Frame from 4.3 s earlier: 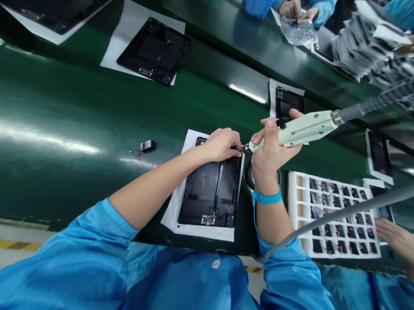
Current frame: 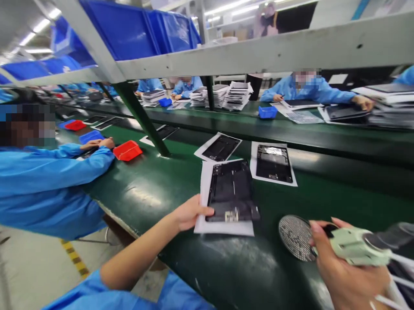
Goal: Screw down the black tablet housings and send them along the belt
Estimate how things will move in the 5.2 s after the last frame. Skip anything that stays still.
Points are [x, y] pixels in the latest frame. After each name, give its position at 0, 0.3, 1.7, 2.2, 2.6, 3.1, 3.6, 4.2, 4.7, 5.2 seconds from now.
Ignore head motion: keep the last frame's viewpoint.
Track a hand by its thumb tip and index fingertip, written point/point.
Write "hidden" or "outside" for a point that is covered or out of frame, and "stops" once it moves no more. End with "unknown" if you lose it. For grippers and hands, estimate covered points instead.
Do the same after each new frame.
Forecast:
pale green electric screwdriver: [356, 246] [358, 247] [355, 244] [354, 243] [351, 241] [370, 238] [347, 228] [318, 193] [294, 190] [320, 199]
black tablet housing on white sheet: [232, 190] [243, 247] [235, 239] stops
small black wired component: hidden hidden hidden [204, 192] [258, 208] hidden hidden hidden hidden hidden
left hand: [216, 215]/[220, 204] [219, 267]/[227, 236] [200, 198]/[202, 195] [204, 193]/[207, 193] [262, 207]/[261, 211] [263, 206]/[262, 208] [266, 207]/[265, 210] stops
right hand: [310, 223]/[328, 223] [311, 222]/[327, 221] [308, 224]/[325, 222] [309, 223]/[325, 222] [308, 222]/[324, 220] [321, 216]/[341, 217] [307, 210]/[327, 211] [287, 183]/[302, 182] [269, 182]/[284, 181] [284, 188]/[301, 186]

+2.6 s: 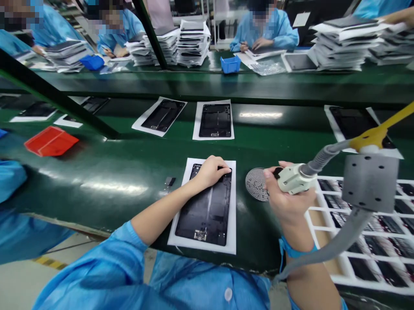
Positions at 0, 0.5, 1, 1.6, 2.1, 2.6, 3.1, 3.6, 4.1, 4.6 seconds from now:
pale green electric screwdriver: [294, 178] [307, 172] [292, 169] [270, 143] [250, 146] [271, 149] [287, 164] [285, 158] [251, 143] [241, 145]
right hand: [263, 172]/[276, 166] [272, 164]/[288, 160] [262, 162]/[279, 158] [243, 140]/[257, 136] [227, 144]/[242, 139] [241, 146]/[256, 141] [260, 156]/[277, 151] [255, 149]/[274, 143] [228, 143]/[242, 137] [220, 146]/[232, 138]

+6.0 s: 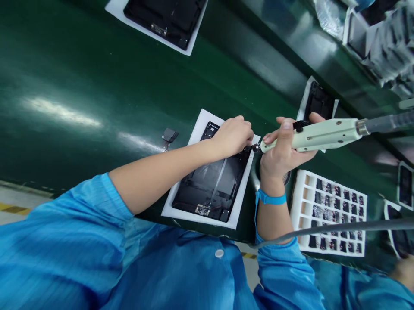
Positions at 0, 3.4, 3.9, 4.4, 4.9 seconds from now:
pale green electric screwdriver: [322, 135] [341, 184] [339, 183] [336, 183] [331, 176]
small black wired component: hidden hidden hidden [171, 120] [245, 145]
left hand: [248, 140]/[247, 143] [181, 159]/[180, 150] [163, 137]/[164, 131] [186, 126]/[175, 125] [247, 146]/[247, 149]
right hand: [291, 122]/[308, 117] [313, 166]/[323, 162] unknown

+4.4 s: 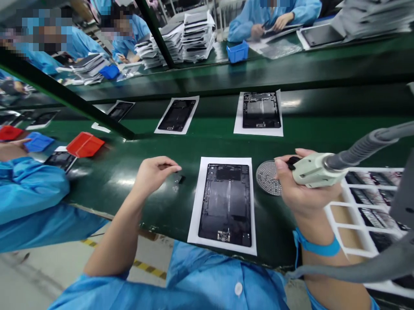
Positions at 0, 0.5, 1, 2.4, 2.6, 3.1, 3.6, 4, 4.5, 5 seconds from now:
pale green electric screwdriver: [315, 170] [314, 164] [325, 162] [287, 135] [286, 135] [273, 139] [318, 153] [313, 151] [314, 151] [272, 139]
small black wired component: [176, 168] [243, 164] hidden hidden hidden hidden hidden hidden hidden hidden
left hand: [184, 168]/[180, 170] [246, 164]/[245, 167] [248, 164]/[246, 168] [251, 163]/[252, 166] [251, 163]/[253, 165] [249, 163]/[251, 166] [250, 163]/[249, 168] [251, 163]/[250, 167] [250, 163]/[250, 167] [247, 163]/[251, 166]
right hand: [274, 164]/[291, 155] [276, 161]/[297, 149] [283, 155]/[301, 150] [256, 137]/[271, 126] [255, 138]/[267, 127] [244, 142]/[259, 134] [283, 147]/[302, 140] [280, 146]/[298, 140] [278, 145]/[296, 137] [245, 140]/[259, 132]

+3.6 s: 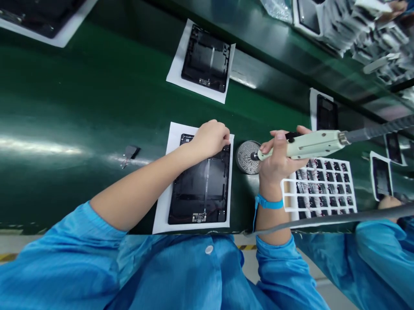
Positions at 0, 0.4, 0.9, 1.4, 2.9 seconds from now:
pale green electric screwdriver: [312, 145] [305, 142] [315, 143] [279, 122] [282, 159]
left hand: [226, 141]/[224, 146] [226, 141]/[225, 144] [226, 141]/[225, 144] [223, 140]/[226, 144] [185, 183]/[175, 170]
right hand: [283, 132]/[297, 129] [277, 131]/[290, 128] [282, 129]/[297, 125] [248, 114]/[260, 109] [258, 146]/[268, 141]

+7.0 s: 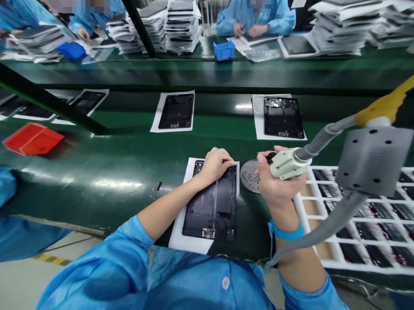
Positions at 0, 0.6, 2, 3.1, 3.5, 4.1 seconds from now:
pale green electric screwdriver: [288, 164] [288, 159] [266, 138] [284, 151] [281, 152] [262, 140]
right hand: [257, 159]/[270, 152] [256, 154]/[271, 151] [241, 137]/[254, 130] [254, 146]/[270, 143] [252, 147]/[267, 145] [238, 138]/[252, 134]

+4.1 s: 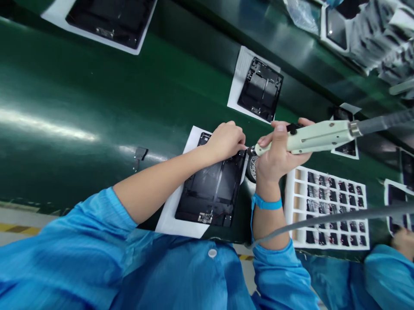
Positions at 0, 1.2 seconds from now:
pale green electric screwdriver: [317, 138] [286, 133]
right hand: [285, 124]/[298, 124] [260, 124]/[274, 119]

